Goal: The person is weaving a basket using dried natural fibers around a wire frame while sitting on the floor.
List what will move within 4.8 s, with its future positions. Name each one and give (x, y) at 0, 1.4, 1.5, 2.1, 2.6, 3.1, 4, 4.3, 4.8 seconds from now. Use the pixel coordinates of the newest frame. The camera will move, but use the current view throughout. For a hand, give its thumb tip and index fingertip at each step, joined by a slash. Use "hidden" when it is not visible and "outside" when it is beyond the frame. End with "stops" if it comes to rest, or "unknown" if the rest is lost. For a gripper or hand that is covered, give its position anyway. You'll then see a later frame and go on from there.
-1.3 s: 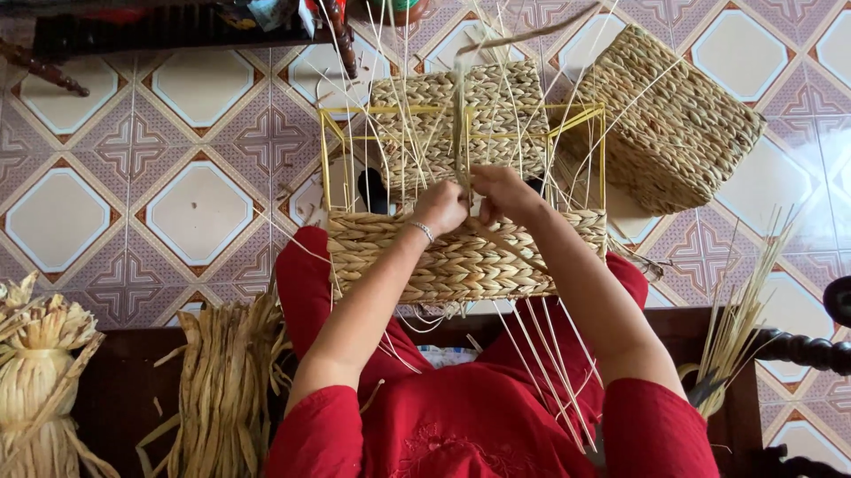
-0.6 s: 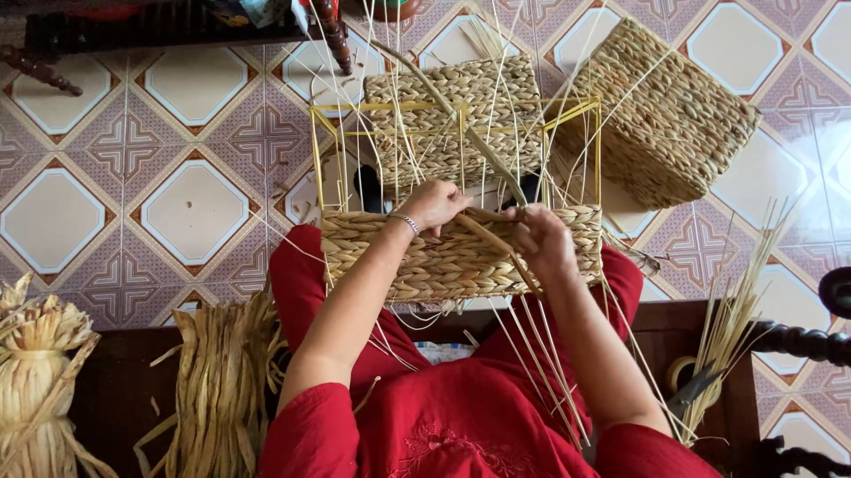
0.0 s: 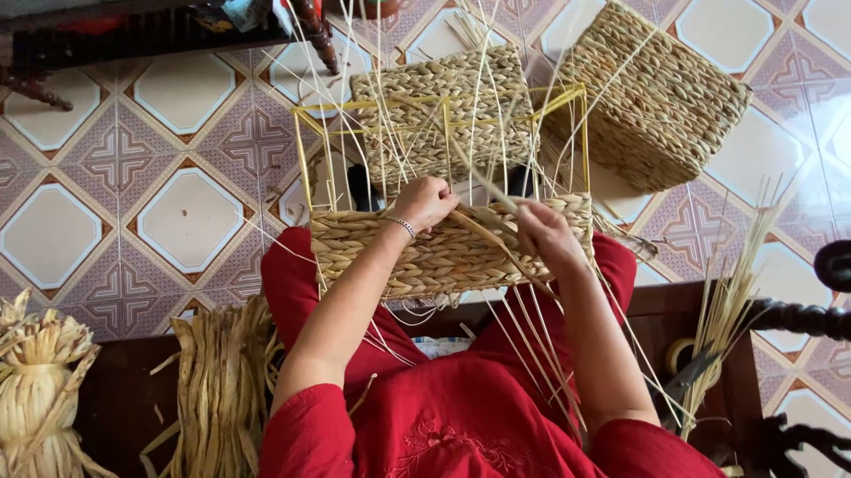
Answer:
left hand: (459, 198)/(446, 207) (490, 218)/(471, 212) (482, 198)/(475, 203) (465, 184)/(462, 182) (475, 191)/(480, 193) (489, 194)/(473, 212) (475, 188)/(474, 175) (479, 212)/(475, 172) (492, 205)/(489, 199)
right hand: (520, 209)/(506, 207) (524, 180)/(535, 183) (521, 188)/(527, 190) (502, 214)/(509, 204) (530, 207)/(535, 207) (528, 188)/(554, 188) (537, 215)/(544, 219) (517, 176)/(529, 175) (500, 165)/(510, 164)

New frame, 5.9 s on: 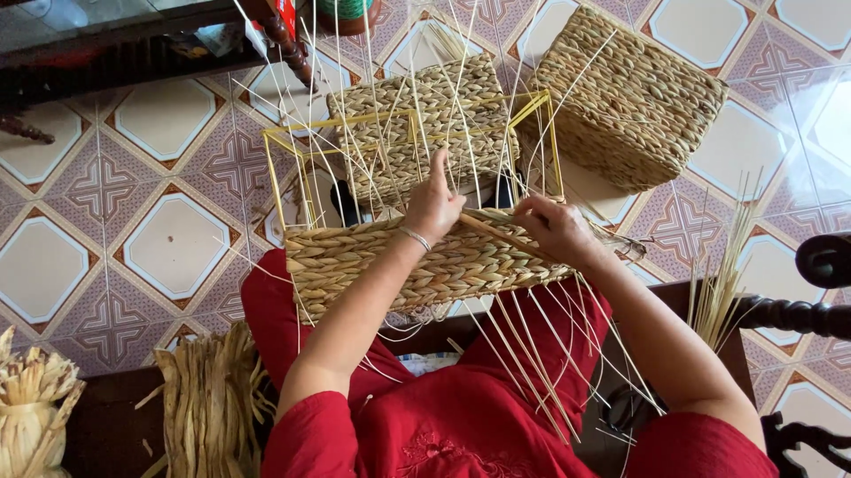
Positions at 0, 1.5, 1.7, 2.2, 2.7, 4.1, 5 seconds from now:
left hand: (459, 193)/(453, 163) (477, 198)/(478, 196) (494, 215)/(483, 203) (476, 200)/(470, 195) (472, 183)/(476, 191) (487, 174)/(483, 184) (287, 219)/(295, 226)
right hand: (519, 221)/(520, 216) (494, 189)/(493, 182) (500, 180)/(491, 172) (493, 204)/(522, 199) (536, 219)/(556, 194) (517, 204)/(542, 201) (553, 210)/(573, 218)

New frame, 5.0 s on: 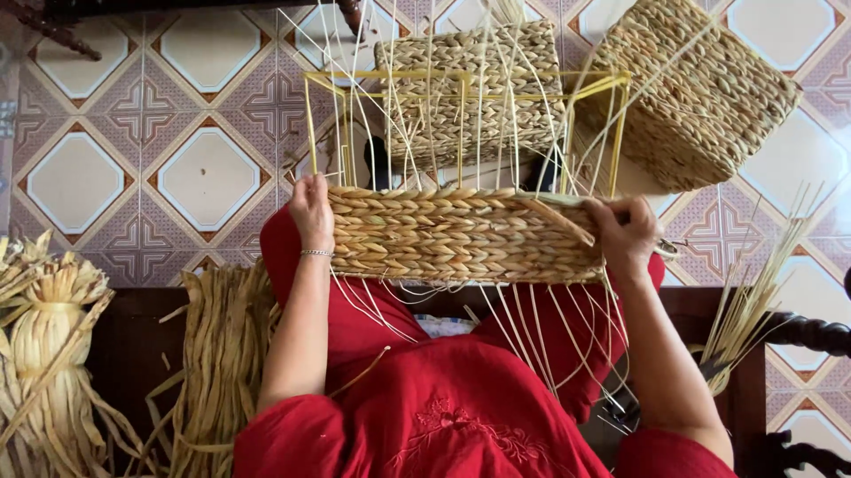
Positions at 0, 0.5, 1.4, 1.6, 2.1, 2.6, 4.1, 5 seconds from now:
long dried fiber strand: hidden hidden hidden hidden (457, 246) (612, 270) (676, 229) (458, 188)
left hand: (319, 176)/(325, 185) (324, 173)/(327, 179) (216, 313)/(199, 313) (208, 321)/(173, 297) (456, 265)/(451, 238) (519, 198)/(518, 189) (528, 166)/(542, 145) (538, 198)/(547, 184)
right hand: (588, 202)/(608, 214) (593, 215)/(608, 225) (603, 213)/(616, 212) (603, 217)/(613, 210) (588, 228)/(595, 227) (758, 193)/(737, 207) (563, 223)/(580, 208) (575, 174)/(582, 162)

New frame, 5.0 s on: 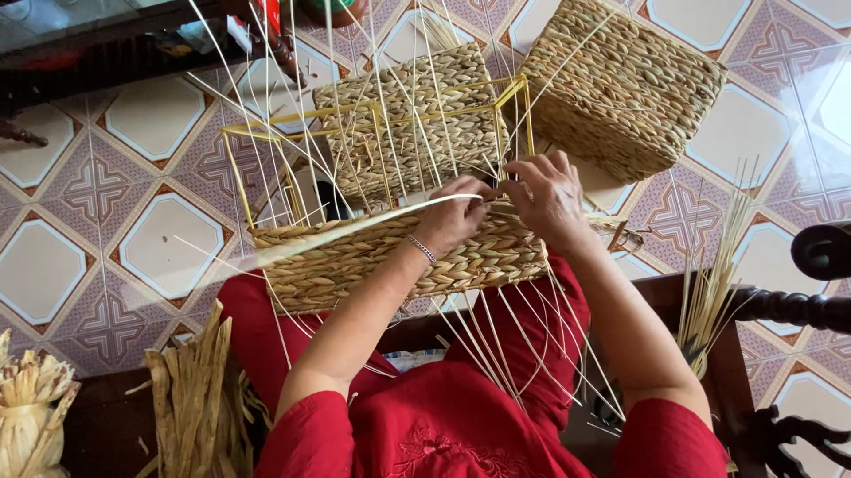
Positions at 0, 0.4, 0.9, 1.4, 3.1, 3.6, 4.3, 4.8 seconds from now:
long dried fiber strand: (399, 212) (584, 222) (523, 214) (517, 218) (533, 225) (592, 225) hidden hidden
long dried fiber strand: hidden hidden hidden (223, 315) hidden (384, 307) (646, 195) (599, 191)
left hand: (482, 208)/(486, 193) (480, 192)/(471, 191) (379, 212)/(372, 199) (231, 319)/(216, 316) (463, 213)/(460, 197) (464, 200)/(464, 202) (471, 182)/(474, 152) (492, 184)/(490, 187)
right hand: (505, 183)/(510, 170) (498, 197)/(520, 192) (516, 200)/(538, 199) (527, 201)/(546, 203) unknown

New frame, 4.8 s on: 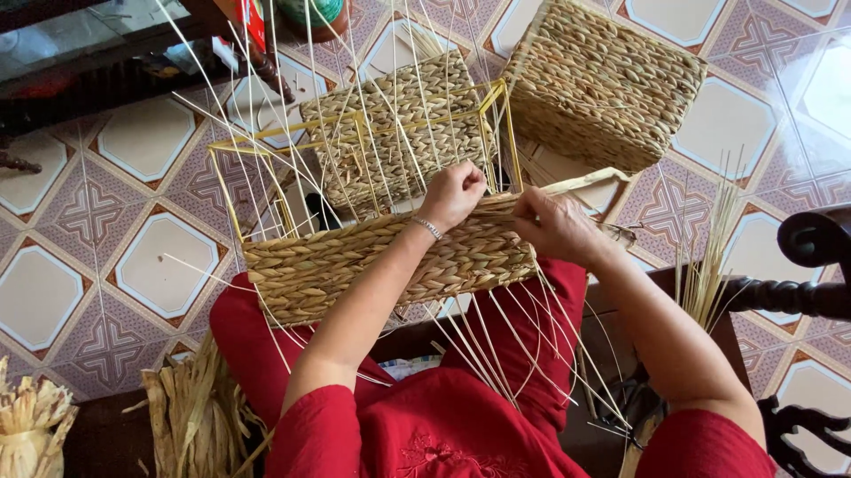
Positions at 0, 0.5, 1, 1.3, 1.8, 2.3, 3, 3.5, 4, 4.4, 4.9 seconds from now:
long dried fiber strand: (585, 182) (586, 162) (563, 228) (602, 205) (576, 219) (583, 225) (602, 227) (626, 161) (559, 207) (612, 181) (565, 210)
left hand: (481, 181)/(480, 184) (481, 216)/(471, 209) (498, 195)/(490, 183) (474, 200)/(470, 208) (462, 163)/(463, 167) (474, 167)/(473, 172) (480, 187)/(481, 192) (492, 201)/(494, 202) (512, 196)/(497, 205) (484, 194)/(488, 197) (485, 183)/(480, 162)
right hand: (515, 222)/(525, 211) (504, 163)/(506, 165) (523, 186)/(527, 184) (492, 195)/(521, 182) (582, 222)/(582, 225) (641, 234)/(646, 221) (541, 224)/(552, 204) (538, 175)/(547, 174) (539, 174)/(540, 180) (506, 194)/(533, 192) (567, 172)/(571, 172)

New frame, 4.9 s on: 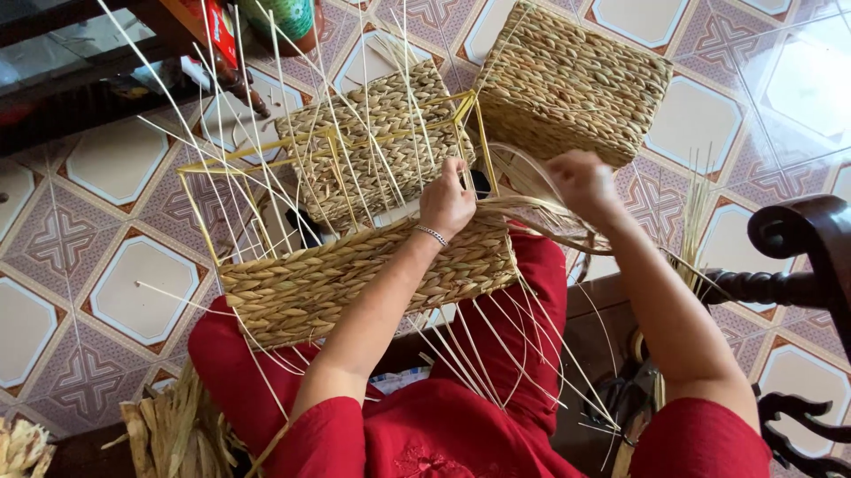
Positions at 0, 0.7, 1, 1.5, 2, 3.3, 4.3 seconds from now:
long dried fiber strand: (545, 208) (528, 207) (563, 162) (545, 99) (477, 125) (512, 143) (387, 189)
left hand: (466, 186)/(460, 166) (473, 191)/(487, 188) (497, 207)/(484, 203) (477, 180)/(462, 165) (470, 177)/(449, 156) (485, 193)/(485, 195) (489, 188)/(492, 188)
right hand: (544, 171)/(548, 171) (549, 228)/(542, 201) (577, 159)/(589, 152) (530, 170)/(525, 166) (491, 177)/(488, 180) (538, 152)/(531, 160) (499, 204)/(503, 200)

